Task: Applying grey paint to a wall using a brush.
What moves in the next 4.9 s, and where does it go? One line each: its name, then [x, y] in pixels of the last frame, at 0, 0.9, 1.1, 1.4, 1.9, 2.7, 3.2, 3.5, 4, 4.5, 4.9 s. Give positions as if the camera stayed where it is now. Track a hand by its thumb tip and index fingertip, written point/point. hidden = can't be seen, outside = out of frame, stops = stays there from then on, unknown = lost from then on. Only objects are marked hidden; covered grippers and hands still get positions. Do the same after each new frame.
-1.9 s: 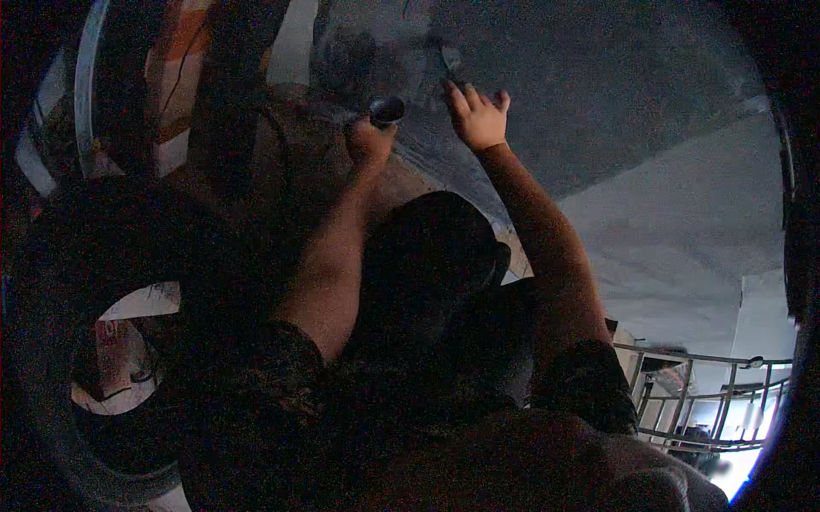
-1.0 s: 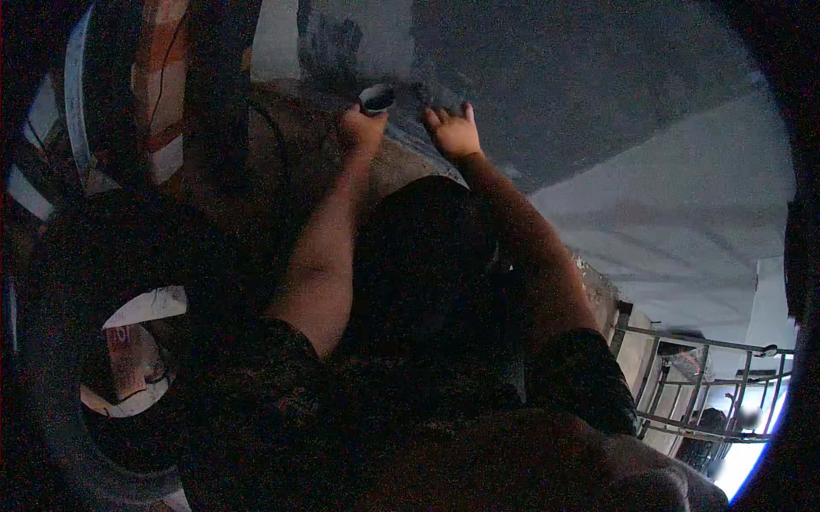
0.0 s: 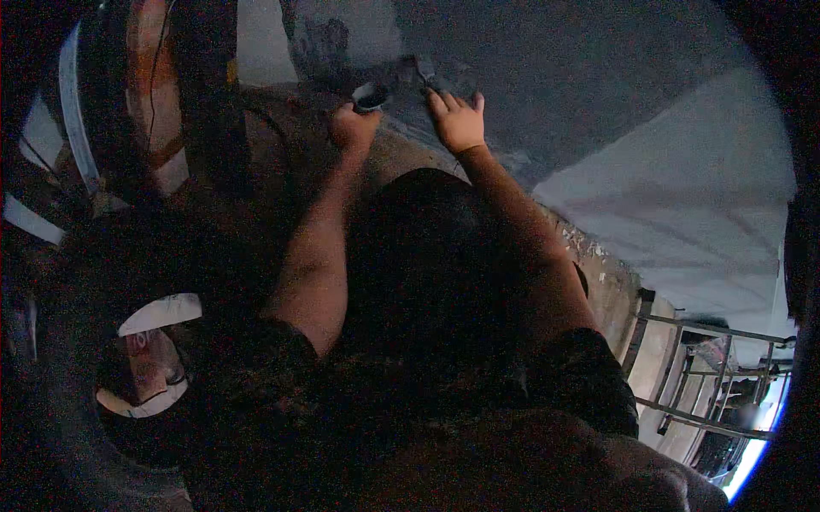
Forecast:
paint brush: [425, 81] [425, 98] [425, 91] [428, 93] [441, 88] [443, 84] [448, 87] [449, 84] [450, 87] [435, 95] [436, 101]
right hand: [440, 112]/[428, 90] [434, 117]/[428, 104] [434, 115]/[429, 101] [434, 118]/[430, 104] [445, 115]/[442, 97] [442, 114]/[440, 95] [451, 117]/[447, 99] [446, 115]/[444, 97] [447, 116]/[448, 100] [440, 118]/[433, 102] [440, 125]/[430, 108]

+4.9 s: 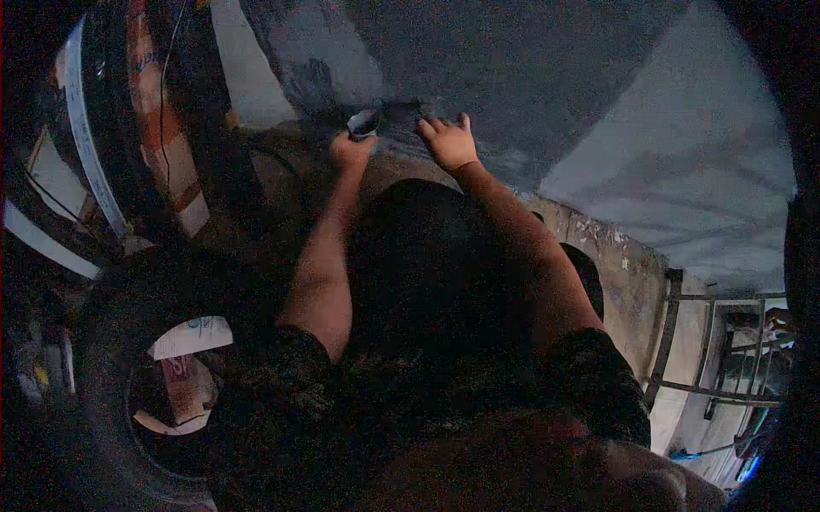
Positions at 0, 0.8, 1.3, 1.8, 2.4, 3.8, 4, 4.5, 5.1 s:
small paint cup: [361, 124] [362, 125] [363, 124] [373, 130] [351, 162] [364, 164] [364, 165] [359, 158] [344, 167]
paint brush: [424, 114] [431, 109] [436, 111] [430, 122] [416, 120] [416, 127] [418, 129] [426, 124] [411, 130]
left hand: [376, 136]/[356, 131] [374, 135]/[355, 134] [377, 137]/[356, 132] [385, 142]/[367, 136] [369, 165]/[340, 159] [385, 166]/[358, 167] [382, 169]/[355, 168] [374, 191]/[355, 176] [359, 186]/[343, 170]
right hand: [432, 137]/[420, 121] [435, 134]/[427, 117] [438, 132]/[432, 117] [440, 136]/[428, 124] [428, 138]/[414, 122] [434, 146]/[422, 135] [433, 146]/[424, 134] [442, 144]/[430, 137] [427, 146]/[415, 142]

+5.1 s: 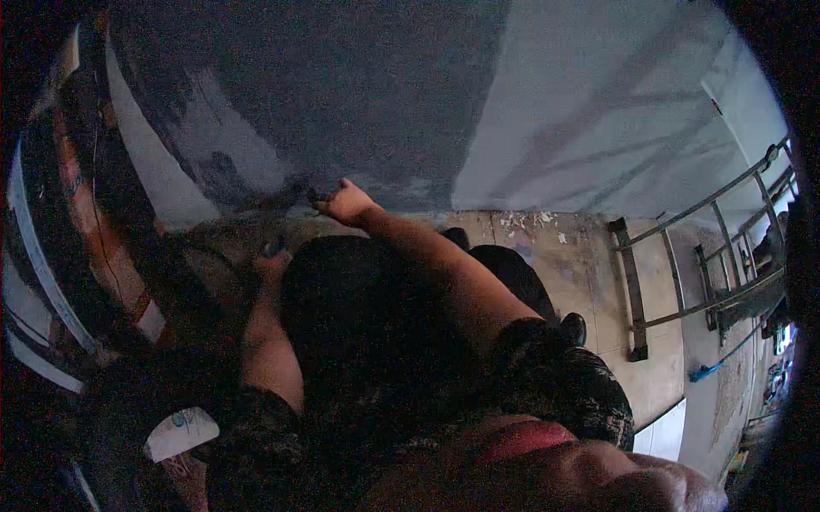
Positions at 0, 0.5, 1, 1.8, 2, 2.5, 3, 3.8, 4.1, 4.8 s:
small paint cup: [272, 247] [266, 254] [290, 244] [291, 243] [303, 234] hidden hidden hidden hidden hidden
paint brush: [314, 197] [289, 202] [297, 193] [292, 183] [307, 182] [290, 181] [290, 151] [284, 146] [283, 126] [249, 84]
left hand: [290, 261]/[271, 250] [282, 256]/[264, 249] [295, 257]/[280, 253] [302, 245]/[292, 244] [311, 243]/[301, 242] unknown
right hand: [332, 207]/[321, 207] [309, 211]/[291, 207] [318, 204]/[300, 198] [316, 192]/[299, 184] [326, 193]/[309, 185] [312, 193]/[299, 183] [310, 173]/[298, 160] [306, 157]/[294, 145] [310, 137]/[294, 126] [274, 94]/[267, 79]

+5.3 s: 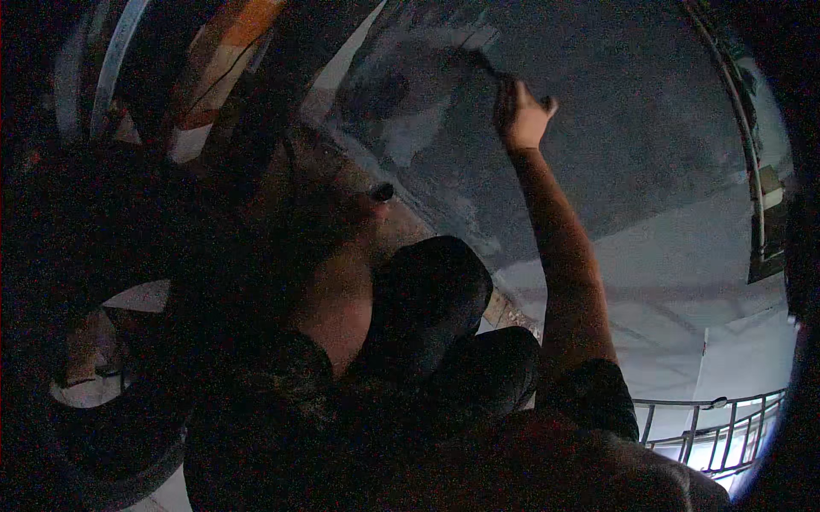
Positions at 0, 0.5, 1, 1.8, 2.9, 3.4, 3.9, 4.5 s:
small paint cup: hidden hidden hidden hidden hidden [452, 143] [451, 160] [464, 166]
paint brush: [491, 70] [487, 64] [492, 41] [489, 26] [476, 76] [519, 167] [492, 202] [487, 202]
right hand: [504, 94]/[509, 80] [503, 87]/[505, 70] [506, 74]/[504, 53] [506, 55]/[504, 37] [501, 97]/[498, 82] [546, 190]/[541, 181] [493, 230]/[502, 217] [486, 217]/[490, 204]

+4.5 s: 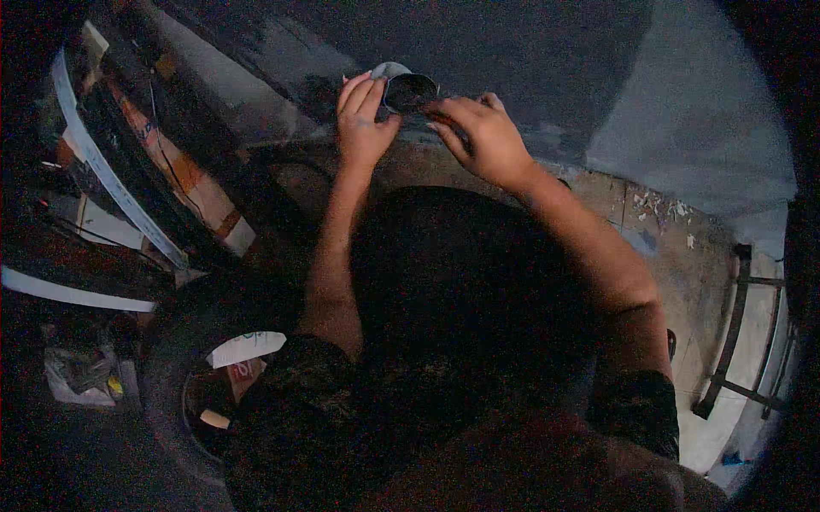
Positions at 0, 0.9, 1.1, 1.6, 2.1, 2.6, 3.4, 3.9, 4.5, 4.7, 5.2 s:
paint brush: [429, 110] [429, 109] [427, 108] [440, 96] [434, 96] stops
right hand: [442, 125]/[436, 109] [437, 124]/[435, 106] [437, 125]/[434, 106] [455, 89]/[452, 89] [437, 110]/[441, 92] [457, 89]/[456, 96] [456, 99]/[448, 108] stops

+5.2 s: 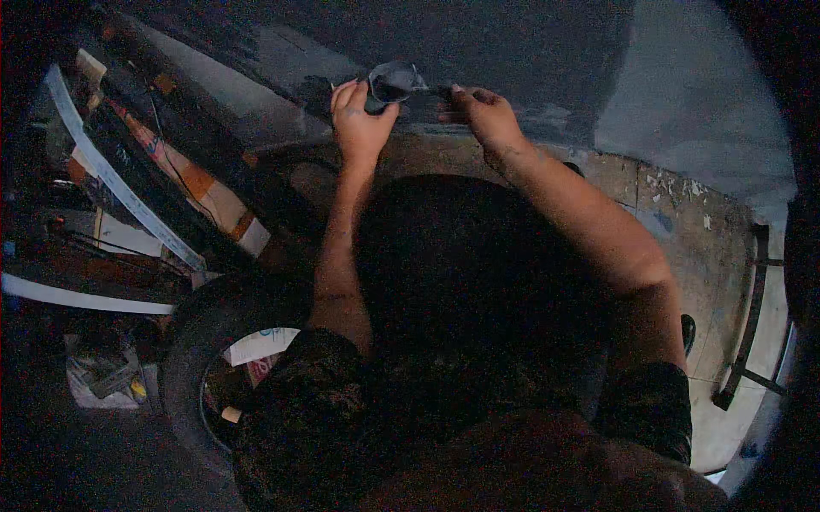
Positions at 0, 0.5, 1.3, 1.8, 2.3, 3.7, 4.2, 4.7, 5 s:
small paint cup: [388, 84] [391, 86] [391, 87] [392, 86] [393, 86] [385, 102] [370, 133] [251, 94] [241, 104]
paint brush: [429, 87] [429, 86] [426, 88] [428, 84] [429, 88] [450, 67] [398, 65] [387, 80] [397, 104]
left hand: [394, 102]/[366, 82] [394, 104]/[367, 82] [393, 104]/[367, 82] [396, 104]/[371, 81] [395, 103]/[370, 82] [397, 117]/[371, 104] [381, 142]/[362, 136] [270, 99]/[236, 106] [261, 110]/[231, 119]
right hand: [453, 86]/[448, 95] [452, 88]/[451, 97] [452, 89]/[448, 98] [454, 86]/[449, 96] [452, 87]/[449, 97] [481, 58]/[470, 70] [413, 48]/[403, 58] [398, 64]/[400, 74] [406, 89]/[405, 99]

